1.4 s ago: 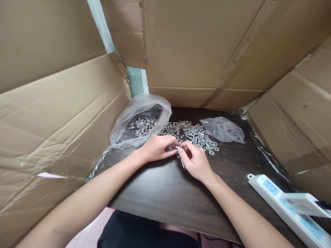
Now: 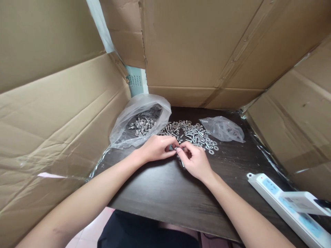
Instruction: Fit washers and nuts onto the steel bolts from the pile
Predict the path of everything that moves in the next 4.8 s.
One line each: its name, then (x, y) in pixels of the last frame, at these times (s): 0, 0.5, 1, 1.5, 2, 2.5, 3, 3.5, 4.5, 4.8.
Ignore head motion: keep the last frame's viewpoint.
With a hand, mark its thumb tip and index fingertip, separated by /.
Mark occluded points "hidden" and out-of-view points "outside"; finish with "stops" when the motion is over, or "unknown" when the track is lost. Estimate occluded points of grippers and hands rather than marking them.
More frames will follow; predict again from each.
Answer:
right hand: (178, 149)/(180, 153) (181, 146)/(182, 155) (179, 147)/(184, 158) (177, 149)/(181, 156) (180, 147)/(183, 158) (178, 149)/(180, 156) (178, 149)/(181, 158) (179, 147)/(183, 158) (178, 150)/(179, 152) (178, 149)/(177, 153)

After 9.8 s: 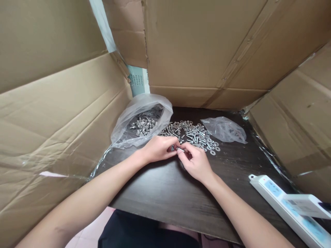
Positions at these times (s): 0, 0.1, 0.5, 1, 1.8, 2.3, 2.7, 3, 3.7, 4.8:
steel bolt with washer and nut: (178, 149) (178, 149) (179, 148) (177, 148) (177, 148) (177, 148) (176, 146) (176, 145) (144, 121) hidden
left hand: (178, 151)/(177, 148) (179, 151)/(177, 149) (178, 150)/(178, 147) (178, 151)/(178, 148) (178, 149)/(178, 147) (179, 149)/(177, 148) (178, 148)/(177, 146) (177, 147)/(176, 146) (146, 122)/(146, 118) (176, 149)/(176, 148)

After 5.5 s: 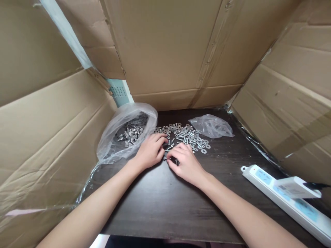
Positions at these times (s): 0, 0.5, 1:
left hand: (160, 147)/(167, 143) (163, 146)/(170, 140) (167, 147)/(172, 140)
right hand: (169, 159)/(168, 161) (171, 154)/(168, 144) (171, 154)/(167, 144)

